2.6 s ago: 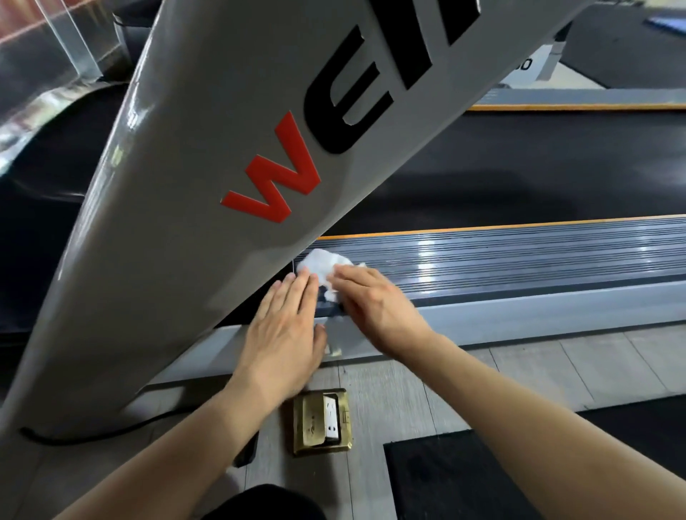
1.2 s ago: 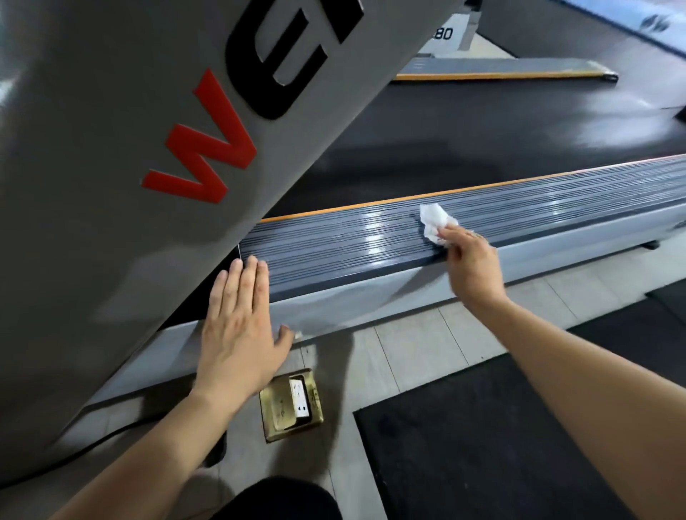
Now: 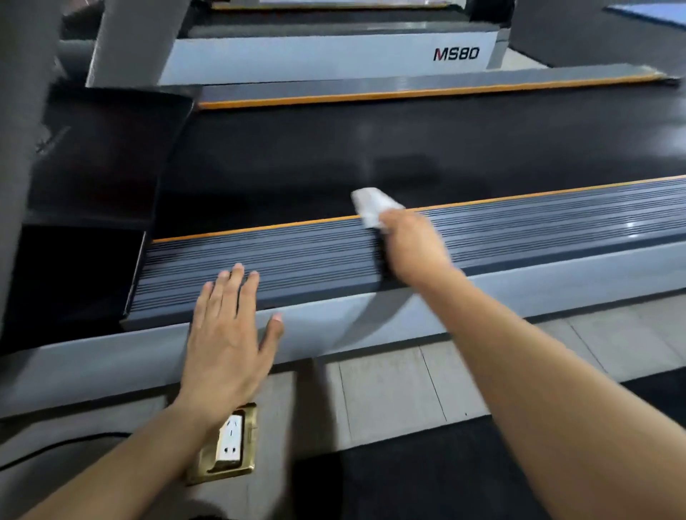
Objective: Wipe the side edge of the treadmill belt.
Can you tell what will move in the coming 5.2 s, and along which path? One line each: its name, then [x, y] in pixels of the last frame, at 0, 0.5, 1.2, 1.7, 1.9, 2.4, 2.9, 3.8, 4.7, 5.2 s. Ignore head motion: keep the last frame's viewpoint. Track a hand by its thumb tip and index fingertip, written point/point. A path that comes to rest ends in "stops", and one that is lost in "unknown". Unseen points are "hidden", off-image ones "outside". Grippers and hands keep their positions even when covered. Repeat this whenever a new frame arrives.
white cleaning wipe: [374, 206] [289, 233] [435, 229] [475, 222] [553, 202] [576, 182] [546, 212] [655, 198] [583, 175] [594, 183]
left hand: [275, 313]/[253, 274] [294, 310]/[268, 268] [332, 289]/[315, 252] [409, 247]/[394, 213] [427, 247]/[414, 217] [454, 235]/[438, 211] [455, 233]/[440, 208] [566, 233]/[560, 200] [554, 215]/[525, 188] [553, 216]/[527, 188]
right hand: [392, 228]/[380, 230] [318, 251]/[301, 252] [460, 265]/[446, 246] [497, 254]/[484, 241] [563, 237]/[546, 235] [600, 207]/[581, 201] [571, 242]/[551, 229] [666, 231]/[643, 220] [611, 189]/[584, 194] [634, 195]/[607, 185]

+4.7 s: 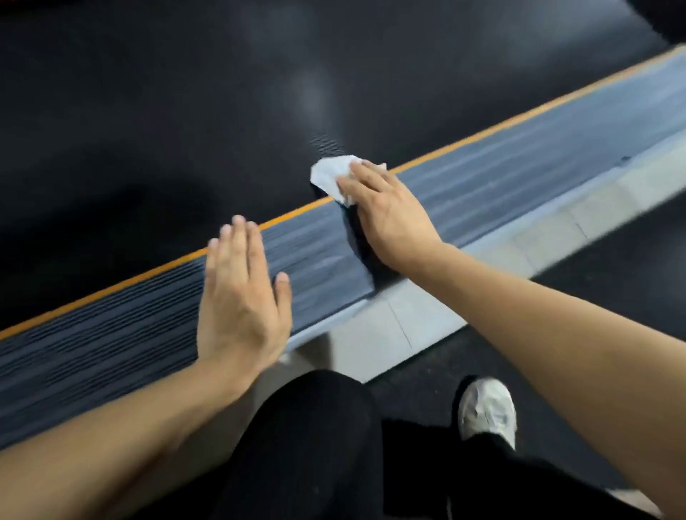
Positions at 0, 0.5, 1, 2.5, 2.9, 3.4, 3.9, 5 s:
white cleaning wipe: [338, 177] [360, 180] [380, 191] [518, 177] [464, 154] [523, 113] [533, 140] [491, 202]
left hand: [278, 274]/[244, 227] [281, 270]/[249, 224] [264, 268]/[225, 230] [366, 281]/[326, 241] [413, 257]/[382, 210] [417, 259]/[380, 211] stops
right hand: [365, 204]/[347, 200] [405, 196]/[376, 181] [426, 216]/[396, 204] [551, 207]/[533, 184] [488, 187]/[469, 180] [535, 152]/[524, 142] [565, 165]/[542, 159] [501, 221]/[489, 211]

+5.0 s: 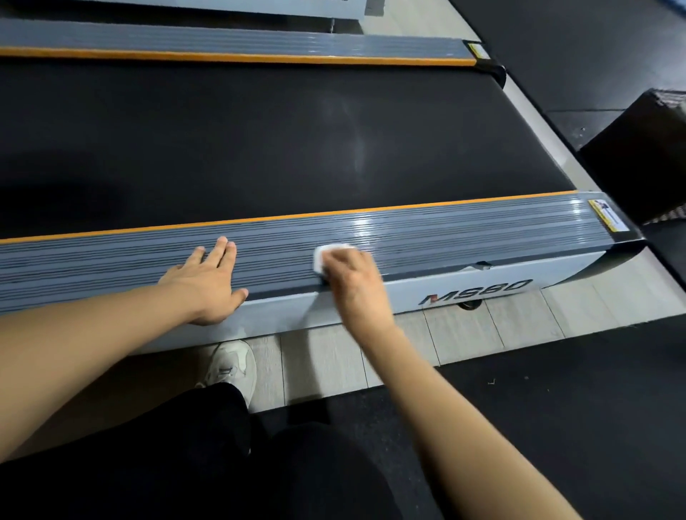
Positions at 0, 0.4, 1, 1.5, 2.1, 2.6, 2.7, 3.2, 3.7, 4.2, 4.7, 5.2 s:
white cleaning wipe: [329, 258] [454, 249] [449, 243] [409, 213] [438, 209] [371, 248] [440, 237] [417, 251] [459, 237] [446, 206] [543, 196] [582, 220]
left hand: [246, 286]/[231, 240] [264, 292]/[277, 248] [285, 291]/[304, 253] [278, 291]/[289, 246] [282, 307]/[292, 250] [296, 290]/[290, 245] [306, 280]/[301, 247] [370, 292]/[378, 240] [427, 248]/[427, 224] [431, 234]/[427, 206] [447, 233]/[445, 213] [449, 235]/[446, 214]
right hand: [336, 277]/[326, 266] [461, 265]/[454, 257] [461, 259]/[451, 258] [410, 229]/[396, 228] [437, 227]/[431, 222] [382, 261]/[372, 254] [445, 252]/[439, 255] [424, 272]/[417, 258] [466, 257]/[456, 245] [455, 218]/[443, 210] [544, 213]/[535, 215] [581, 231]/[575, 227]

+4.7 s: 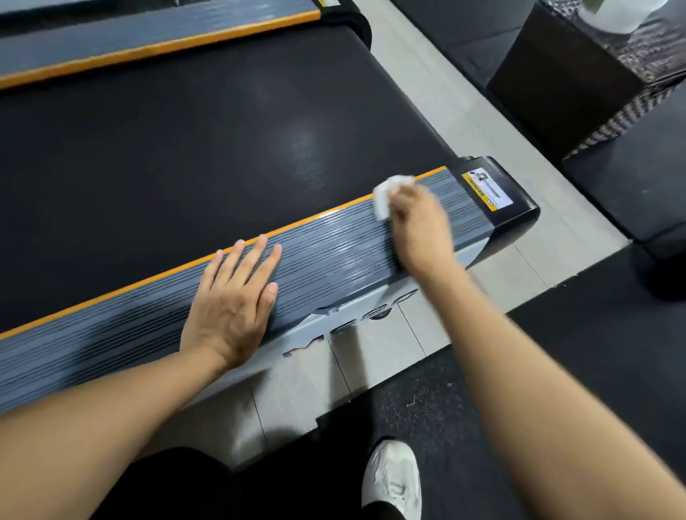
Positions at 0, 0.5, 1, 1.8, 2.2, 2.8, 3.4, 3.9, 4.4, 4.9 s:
white cleaning wipe: [390, 195] [447, 213] [438, 228] [366, 257] [444, 216] [414, 196] [500, 188] [481, 198] [483, 195] [488, 186]
left hand: [267, 284]/[271, 249] [270, 285]/[273, 251] [269, 286]/[273, 251] [267, 284]/[272, 249] [264, 285]/[270, 248] [311, 249]/[312, 224] [441, 203]/[450, 190] [437, 200]/[437, 177] [438, 198]/[442, 175] [452, 201]/[458, 183]
right hand: [397, 216]/[388, 221] [447, 227]/[442, 221] [441, 243]/[436, 231] [368, 277]/[363, 262] [444, 227]/[438, 224] [424, 213]/[408, 215] [504, 200]/[498, 185] [490, 211]/[479, 193] [489, 204]/[478, 190] [493, 196]/[481, 184]

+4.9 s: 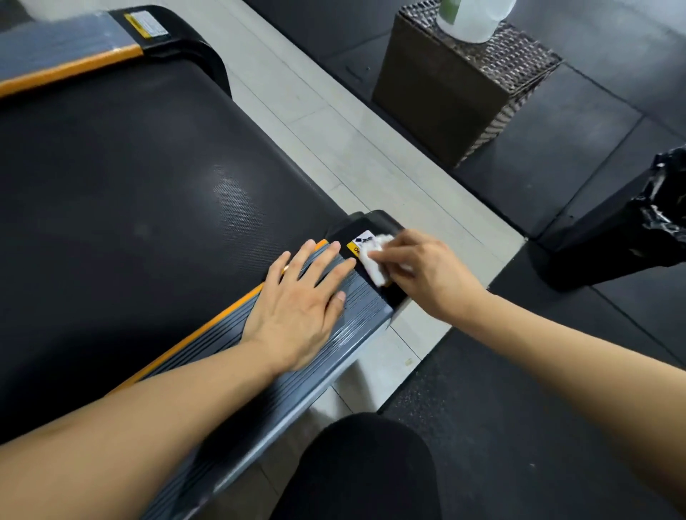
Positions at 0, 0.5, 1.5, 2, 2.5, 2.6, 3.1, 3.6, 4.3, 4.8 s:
white cleaning wipe: [376, 258] [363, 213] [386, 208] [411, 237] [424, 236] [409, 222] [392, 214] [389, 231] [407, 267] [445, 265]
left hand: [338, 289]/[344, 257] [363, 269]/[358, 264] [368, 259]/[366, 255] [383, 259]/[388, 241] [407, 253]/[398, 236] [413, 256]/[411, 240] [409, 256]/[408, 241] [411, 255]/[406, 241] [417, 253]/[414, 240] [413, 251]/[417, 240]
right hand: [385, 269]/[368, 257] [379, 220]/[360, 214] [403, 214]/[381, 210] [425, 246]/[405, 231] [428, 238]/[424, 229] [413, 227]/[407, 218] [396, 218]/[389, 212] [396, 242]/[387, 233] [410, 276]/[405, 264] [435, 281]/[447, 264]

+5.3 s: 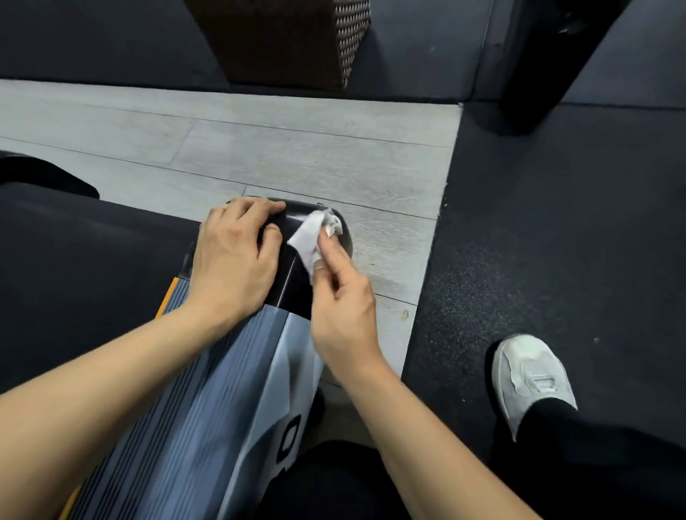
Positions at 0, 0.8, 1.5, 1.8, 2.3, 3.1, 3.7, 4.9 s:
white cleaning wipe: [314, 236] [321, 285] [222, 262] [209, 237] [230, 281] [253, 269] outside hidden
left hand: [271, 223]/[281, 206] [253, 258]/[266, 215] [181, 338]/[180, 297] [191, 336]/[195, 299] [184, 340]/[189, 305] [225, 327]/[234, 291] unknown
right hand: [324, 262]/[325, 230] [312, 323]/[325, 281] [234, 287]/[228, 263] [218, 254]/[225, 249] [261, 292]/[246, 293] [264, 250]/[239, 255] outside unknown

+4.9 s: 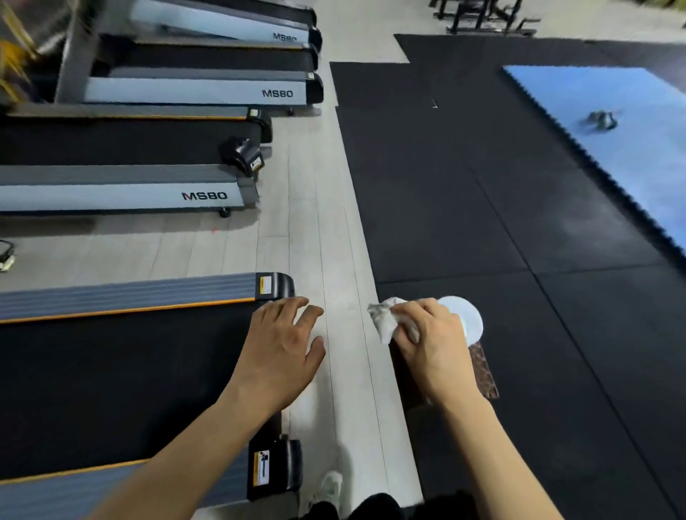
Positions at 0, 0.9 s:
white cleaning wipe: [390, 319] [309, 135]
left hand: [317, 338]/[315, 317] [274, 164]/[262, 160]
right hand: [399, 328]/[396, 316] [320, 141]/[313, 129]

